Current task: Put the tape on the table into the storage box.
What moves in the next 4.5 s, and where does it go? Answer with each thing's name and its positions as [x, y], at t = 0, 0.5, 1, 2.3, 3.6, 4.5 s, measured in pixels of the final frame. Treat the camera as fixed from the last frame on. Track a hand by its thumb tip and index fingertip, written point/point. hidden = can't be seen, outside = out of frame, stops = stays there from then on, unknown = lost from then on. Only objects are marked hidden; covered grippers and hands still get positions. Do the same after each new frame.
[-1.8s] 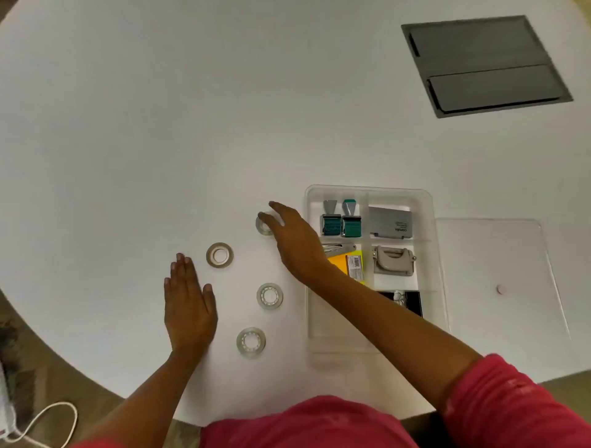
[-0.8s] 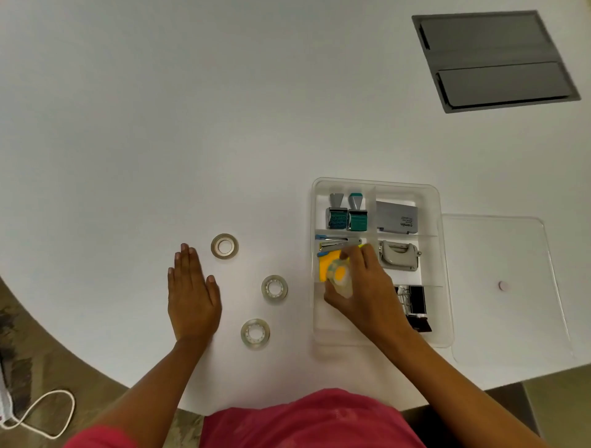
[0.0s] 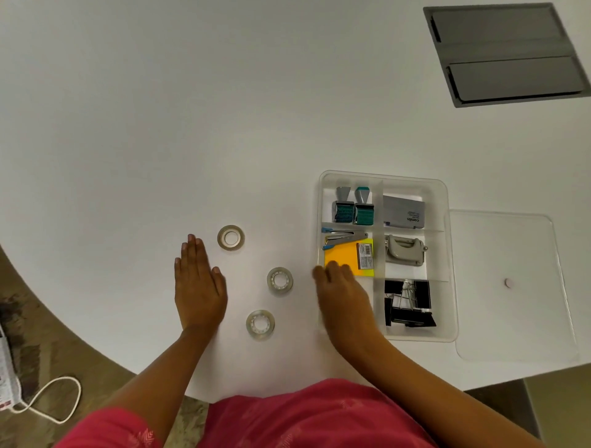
clear tape roll: [280, 280] [310, 285] [343, 292] [330, 287] stops
brownish tape roll: [231, 237] [231, 237] [231, 237] [231, 237] [347, 312] [351, 319]
clear tape roll: [260, 323] [260, 323] [260, 323] [260, 323] [260, 323] [306, 316]
left hand: [210, 270]/[196, 242] [210, 270]/[195, 242] [210, 270]/[195, 242] [209, 270]/[195, 243] [225, 289]/[216, 263] [323, 332]/[305, 301]
right hand: [340, 321]/[326, 290] [277, 303]/[266, 290] [340, 307]/[339, 276] [238, 257]/[215, 241] [347, 313]/[352, 293] [332, 358]/[344, 319]

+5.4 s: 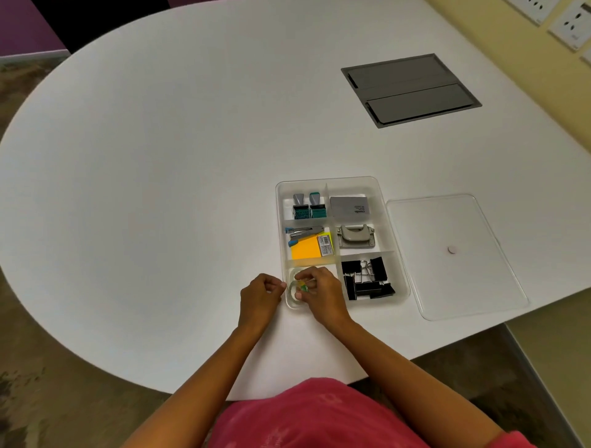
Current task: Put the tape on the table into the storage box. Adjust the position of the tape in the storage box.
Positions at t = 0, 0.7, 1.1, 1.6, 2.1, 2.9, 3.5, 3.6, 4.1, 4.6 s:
brownish tape roll: [317, 293] [317, 293] [320, 285] [322, 273] [323, 271] [322, 271] [323, 269] stops
right hand: [299, 297]/[300, 279] [335, 293]/[337, 283] [329, 290]/[335, 288] [332, 276]/[338, 280] [323, 299]/[330, 284] [321, 297]/[329, 277] [330, 277]/[323, 269] [328, 277]/[322, 267] [327, 296]/[311, 277] [316, 282]/[316, 288]

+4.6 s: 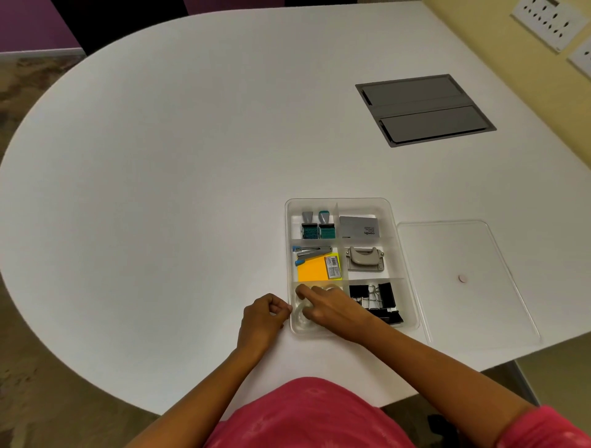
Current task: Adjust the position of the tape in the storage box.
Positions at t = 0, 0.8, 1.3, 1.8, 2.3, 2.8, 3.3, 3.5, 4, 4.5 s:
clear tape roll: [307, 312] [306, 298] stops
right hand: [323, 306]/[322, 313] [335, 317]/[322, 308] [327, 317]/[322, 312] [324, 301]/[316, 293] [334, 316]/[332, 299] [346, 316]/[343, 313] [320, 304]/[326, 294] [310, 324]/[316, 306] [324, 335]/[316, 300] [312, 328]/[314, 303]

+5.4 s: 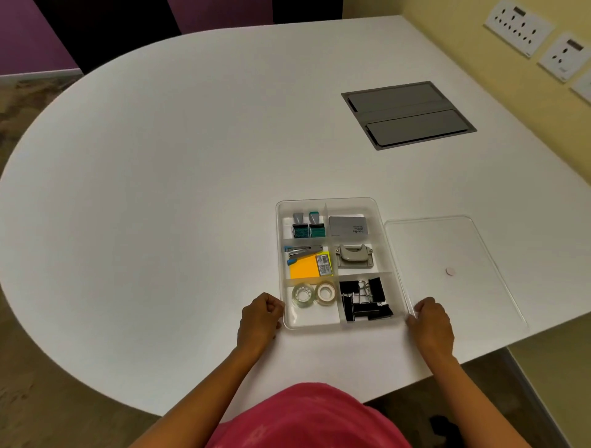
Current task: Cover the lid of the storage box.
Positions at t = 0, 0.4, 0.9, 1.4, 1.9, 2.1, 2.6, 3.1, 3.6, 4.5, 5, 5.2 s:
clear plastic lid with red dot: [450, 272] [452, 273] [438, 224] [358, 213] [340, 255] [338, 259] [332, 261] [332, 260] [335, 253] stops
left hand: [279, 304]/[280, 306] [278, 303]/[280, 307] [279, 303]/[279, 308] [279, 304]/[281, 311] [277, 305]/[284, 313] [279, 306]/[284, 318] [289, 330]/[282, 318] [284, 323]/[274, 305] [283, 316]/[277, 299] [286, 319]/[282, 321] [287, 320]/[283, 321] [287, 296]/[280, 298]
right hand: [408, 317]/[418, 313] [416, 320]/[420, 316] [439, 284]/[435, 285] [429, 235]/[445, 239] [403, 270]/[397, 274] [398, 278]/[398, 280] [400, 296]/[409, 295] [395, 304]/[406, 301] [406, 311]/[413, 299] [398, 317]/[400, 315] [398, 315]/[400, 313] [393, 294]/[395, 297]

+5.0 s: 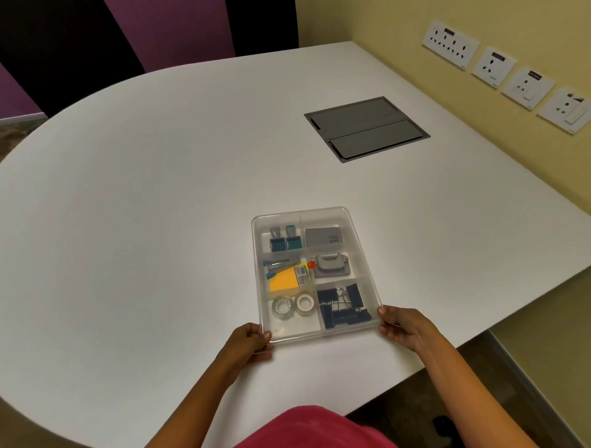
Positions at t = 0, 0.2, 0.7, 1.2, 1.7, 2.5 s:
left hand: [269, 335]/[265, 338] [267, 312]/[261, 315] [261, 237]/[253, 239] [258, 220]/[255, 226] [261, 219]/[250, 218] [286, 254]/[266, 236]
right hand: [377, 316]/[378, 314] [370, 296]/[372, 298] [346, 230]/[350, 232] [337, 211]/[346, 215] [342, 210]/[348, 216] [333, 247]/[348, 225]

